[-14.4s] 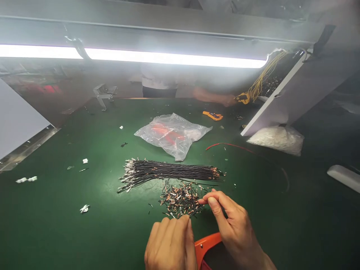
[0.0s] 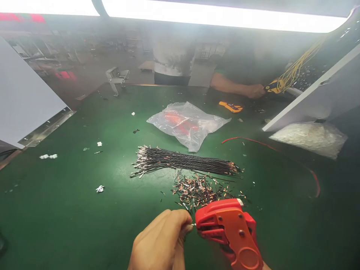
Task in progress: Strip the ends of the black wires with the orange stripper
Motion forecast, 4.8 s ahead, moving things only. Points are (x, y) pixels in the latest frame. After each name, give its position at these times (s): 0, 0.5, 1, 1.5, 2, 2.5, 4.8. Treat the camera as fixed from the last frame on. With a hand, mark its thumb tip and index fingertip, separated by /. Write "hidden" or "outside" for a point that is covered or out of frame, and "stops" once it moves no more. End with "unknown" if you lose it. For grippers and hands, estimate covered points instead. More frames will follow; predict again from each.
orange and red wire stripper: hidden hidden (240, 227) (242, 212) (239, 215) (235, 218) hidden

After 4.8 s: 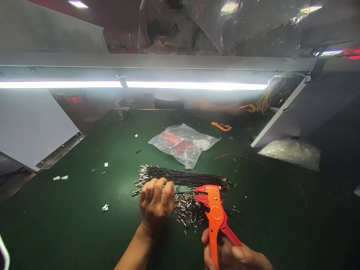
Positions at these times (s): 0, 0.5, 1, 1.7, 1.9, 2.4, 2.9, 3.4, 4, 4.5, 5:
orange and red wire stripper: hidden (234, 199) (227, 205) (232, 203) (228, 206) (238, 203) (258, 197) (246, 208) (227, 221) (230, 215) (229, 222)
long black wire with terminal: (180, 193) (179, 189) (143, 158) (154, 168) (147, 173) (162, 222) (158, 242) (165, 218) (190, 208) (193, 206) (172, 186)
left hand: (169, 185)/(173, 184) (171, 190)/(179, 190) (170, 179)/(169, 180) (185, 191)/(184, 194) (188, 194)/(189, 195) (190, 206)/(195, 208) (198, 247)/(196, 250) (181, 184)/(178, 190) (185, 184)/(183, 189) (194, 196)/(188, 204) (173, 182)/(168, 186)

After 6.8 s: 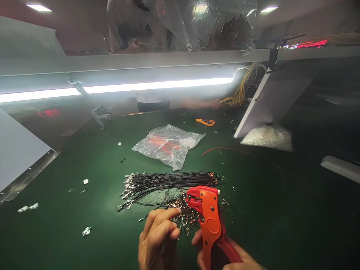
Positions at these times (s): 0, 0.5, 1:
long black wire with terminal: (163, 236) (169, 239) (149, 209)
left hand: (173, 228)/(177, 231) (173, 233)/(178, 241) (145, 209)/(150, 213)
right hand: outside/(194, 245) outside/(198, 254) outside/(204, 253)

